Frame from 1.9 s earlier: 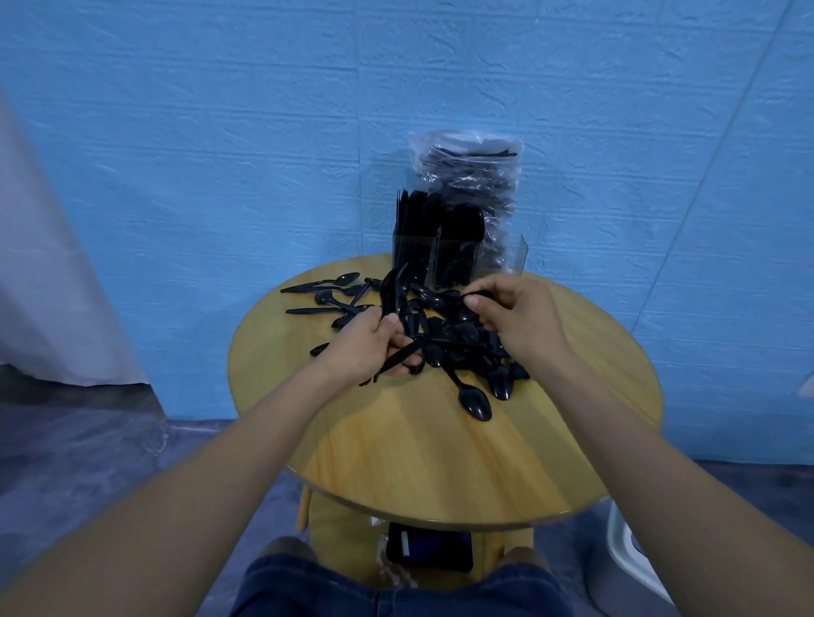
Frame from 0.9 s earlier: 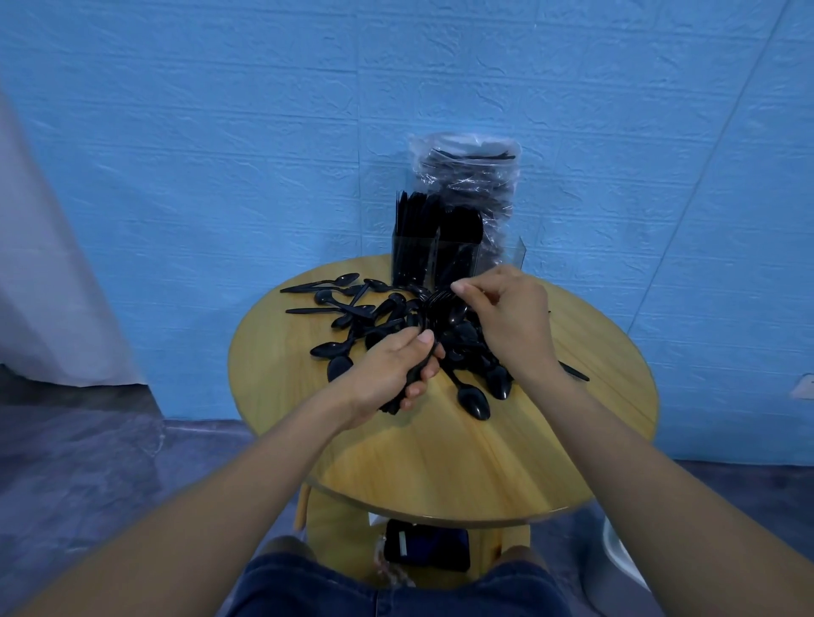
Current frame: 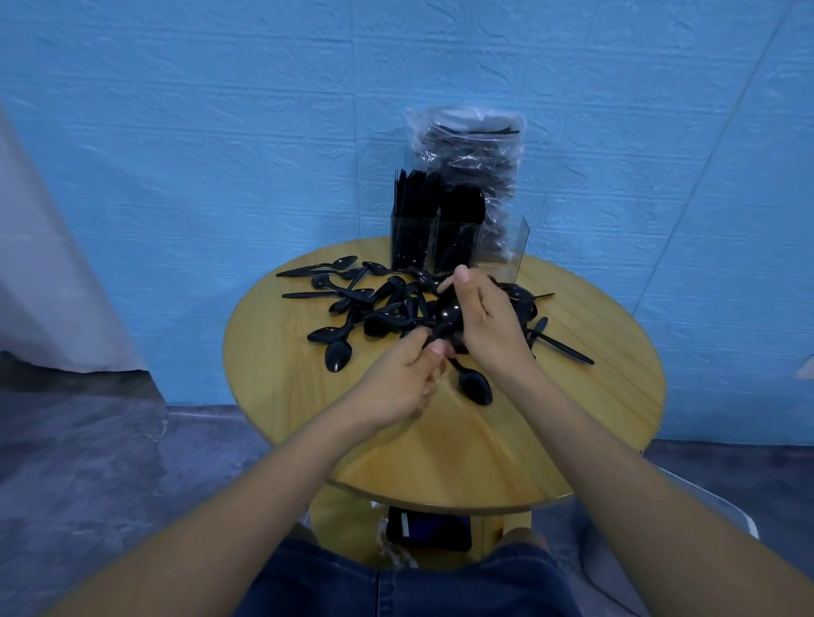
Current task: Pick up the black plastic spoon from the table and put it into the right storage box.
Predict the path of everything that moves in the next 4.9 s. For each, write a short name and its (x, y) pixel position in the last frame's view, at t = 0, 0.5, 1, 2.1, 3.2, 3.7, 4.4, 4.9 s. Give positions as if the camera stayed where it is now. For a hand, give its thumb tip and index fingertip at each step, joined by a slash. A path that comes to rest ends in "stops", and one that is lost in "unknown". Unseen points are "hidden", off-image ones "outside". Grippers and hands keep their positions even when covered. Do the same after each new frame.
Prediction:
first bunch of black plastic spoons: (441, 331) (413, 301) (421, 305) (405, 274) (397, 275) (424, 284) (453, 318) (453, 308)
left hand: (443, 337)/(450, 356) (412, 315)/(423, 326) (423, 322)/(428, 332) (403, 292)/(399, 306) (393, 288)/(387, 305) (422, 291)/(417, 310) (451, 306)/(466, 335) (448, 293)/(470, 323)
right hand: (458, 265)/(443, 295) (450, 367)/(471, 321) (477, 352)/(472, 332) (484, 281)/(497, 274) (493, 276)/(497, 279) (452, 274)/(456, 263) (481, 261)/(488, 263) (479, 255)/(488, 259)

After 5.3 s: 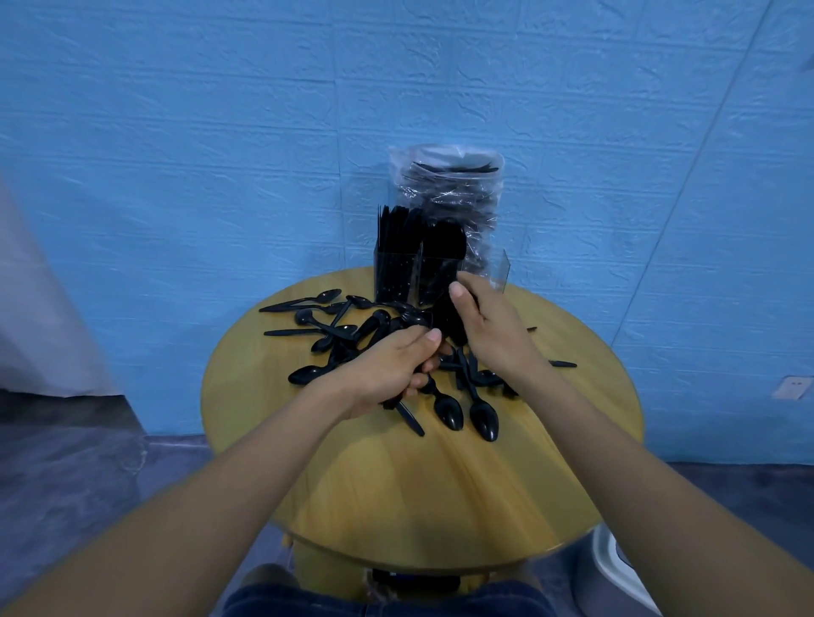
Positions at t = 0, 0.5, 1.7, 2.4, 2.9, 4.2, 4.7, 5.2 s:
first bunch of black plastic spoons: (443, 324) (444, 312) (516, 216) (487, 250) stops
second bunch of black plastic spoons: hidden hidden hidden hidden hidden (446, 259) (402, 255) (444, 269)
left hand: (442, 327)/(451, 354) (455, 328)/(442, 345) (482, 247)/(484, 239) (458, 295)/(479, 272) (474, 335)/(456, 323) (455, 282)/(449, 270) (416, 259)/(409, 255) (425, 297)/(447, 271)
right hand: (449, 282)/(446, 284) (447, 269)/(443, 291) (537, 181)/(543, 197) (491, 217)/(496, 216) (520, 318)/(525, 324) (500, 309)/(508, 324) (454, 332)/(470, 339) (477, 301)/(483, 314)

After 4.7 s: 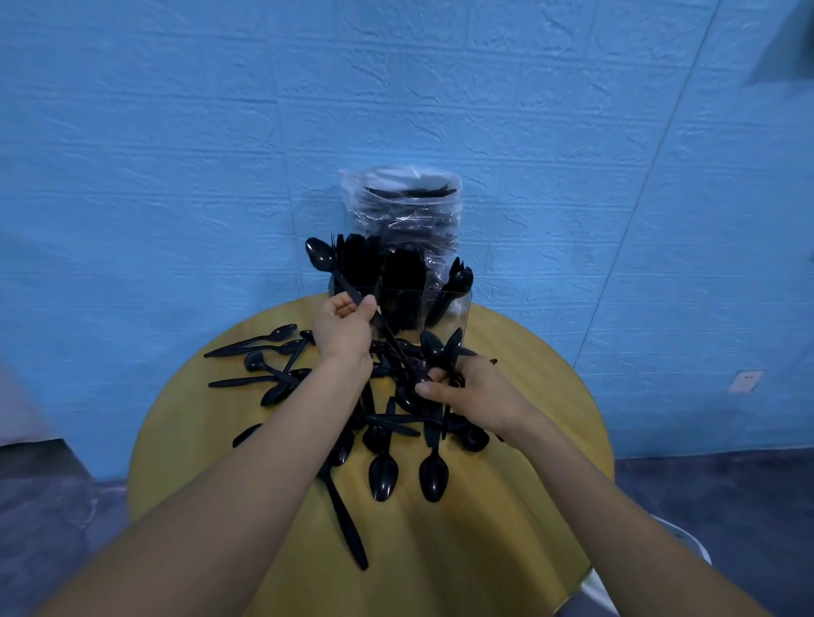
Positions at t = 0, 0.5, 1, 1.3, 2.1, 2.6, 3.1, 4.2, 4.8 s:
second bunch of black plastic spoons: (356, 295) (402, 311) (421, 338) (401, 344) (420, 344) (425, 357) (426, 357) (434, 383) (448, 379)
left hand: (371, 300)/(364, 295) (382, 343)/(405, 313) (408, 361)/(409, 377) (397, 358)/(415, 375) (424, 357)/(426, 380) (439, 375)/(447, 393) (442, 380)/(458, 383) (461, 396)/(447, 418) (431, 366)/(451, 395)
right hand: (414, 384)/(432, 390) (437, 350)/(444, 365) (445, 310)/(435, 346) (435, 331)/(429, 363) (414, 319)/(412, 348) (428, 338)/(421, 348) (426, 323)/(426, 334) (444, 339)/(467, 343) (446, 336)/(477, 346)

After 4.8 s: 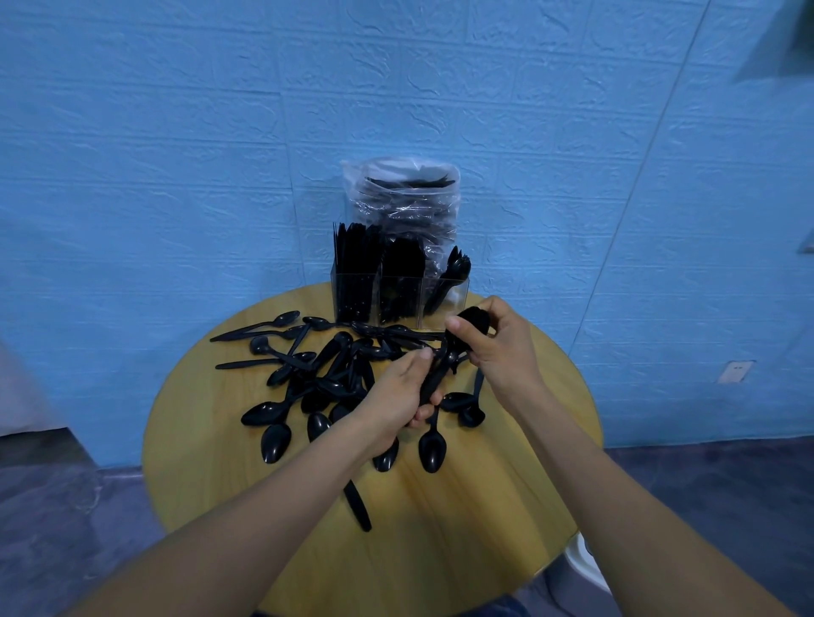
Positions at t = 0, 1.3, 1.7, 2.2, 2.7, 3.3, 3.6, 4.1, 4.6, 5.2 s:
second bunch of black plastic spoons: (446, 356) (409, 372) (404, 368) (406, 320) (421, 337) (373, 320) (401, 356) (408, 369) (362, 378) (351, 378)
black plastic spoon: (384, 455) (384, 455) (384, 455) (384, 455) (384, 455) (384, 455) (384, 455) (384, 455) (384, 455) (385, 425)
left hand: (430, 345)/(449, 372) (400, 369)/(423, 395) (390, 367)/(412, 391) (394, 326)/(407, 347) (411, 335)/(413, 365) (372, 328)/(380, 356) (399, 341)/(409, 366) (407, 374)/(420, 394) (364, 391)/(382, 402) (353, 390)/(370, 403)
right hand: (445, 315)/(474, 325) (444, 392)/(485, 390) (456, 406)/(465, 408) (468, 386)/(480, 394) (428, 337)/(441, 345) (440, 359)/(444, 359) (417, 330)/(429, 320) (411, 350)/(408, 339) (414, 435)/(442, 427) (364, 432)/(403, 421)

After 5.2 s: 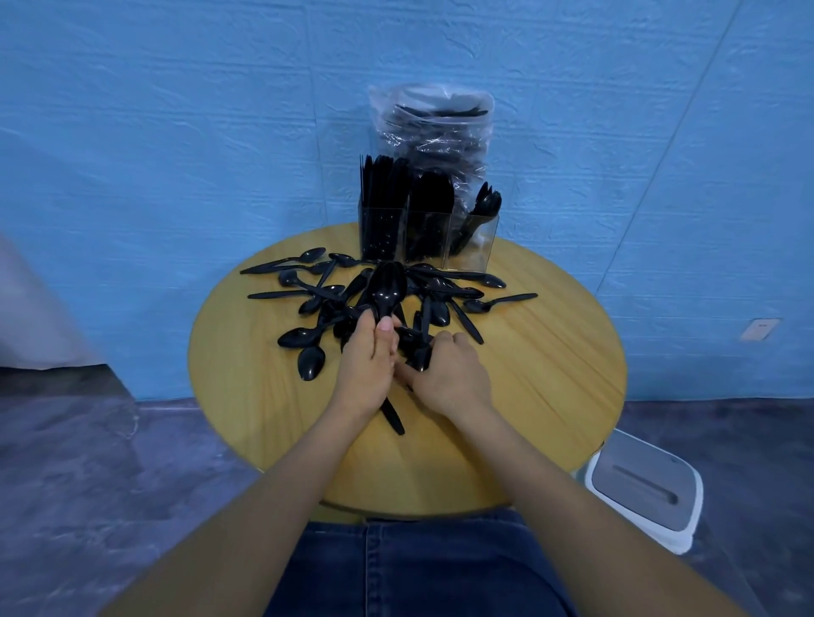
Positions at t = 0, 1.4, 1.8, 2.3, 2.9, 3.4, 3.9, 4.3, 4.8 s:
second bunch of black plastic spoons: (384, 303) (389, 303) (391, 302) (414, 277) (448, 299) (465, 258) (486, 237) (499, 185) (489, 181)
black plastic spoon: hidden (445, 347) (447, 341) (473, 290) hidden hidden hidden hidden hidden
black plastic spoon: (424, 338) (428, 352) (435, 346) (461, 317) hidden hidden hidden hidden hidden
left hand: (387, 315)/(402, 327) (390, 316)/(400, 332) (390, 315)/(395, 334) (413, 285)/(417, 306) (455, 275)/(466, 304) (469, 271)/(467, 262) (477, 247)/(491, 233) (480, 192)/(495, 193) (444, 226)/(459, 208)
right hand: (394, 358)/(431, 351) (453, 354)/(465, 355) (469, 351)/(477, 350) (463, 298)/(460, 291) (463, 240)/(478, 229) (484, 219)/(478, 216) (498, 197)/(494, 198) (513, 155)/(513, 166) (518, 143)/(520, 142)

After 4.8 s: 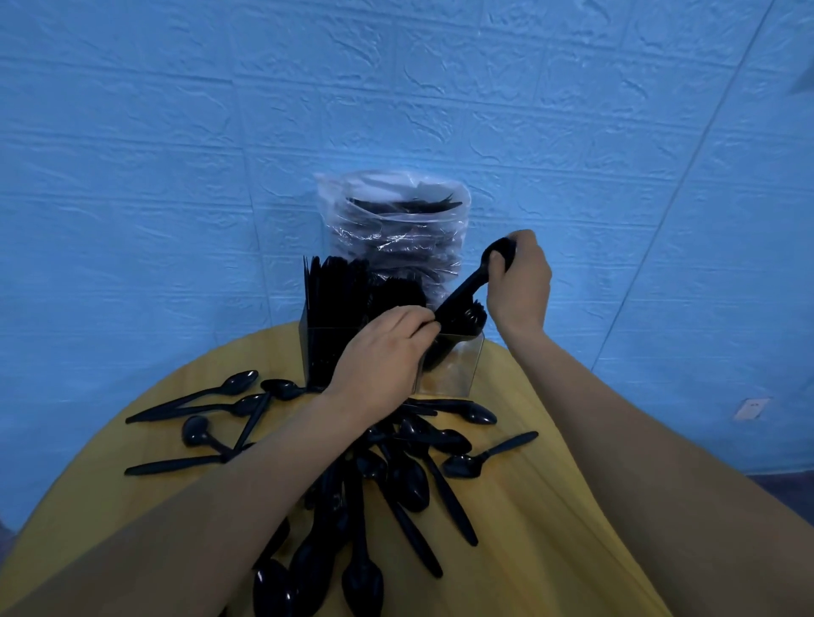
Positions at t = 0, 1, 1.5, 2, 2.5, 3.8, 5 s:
second bunch of black plastic spoons: (468, 288) (447, 334) stops
third bunch of black plastic spoons: hidden (408, 440) (432, 449) (347, 456) (284, 476) (249, 490) (344, 496)
black plastic spoon: (487, 454) (482, 460) (516, 433) (421, 466) (312, 536) (402, 507) (408, 487)
black plastic spoon: outside outside outside outside outside (452, 576) (445, 591)
left hand: (414, 353)/(433, 327) (396, 437)/(402, 411) (419, 441)/(423, 436) (383, 469)/(363, 432) (291, 491)/(310, 499) (246, 496)/(282, 498) (349, 497)/(371, 532)
right hand: (503, 247)/(505, 244) (494, 450)/(482, 424) (519, 432)/(519, 441) (423, 470)/(419, 502) (316, 555)/(286, 524) (406, 497)/(400, 529) (421, 476)/(414, 480)

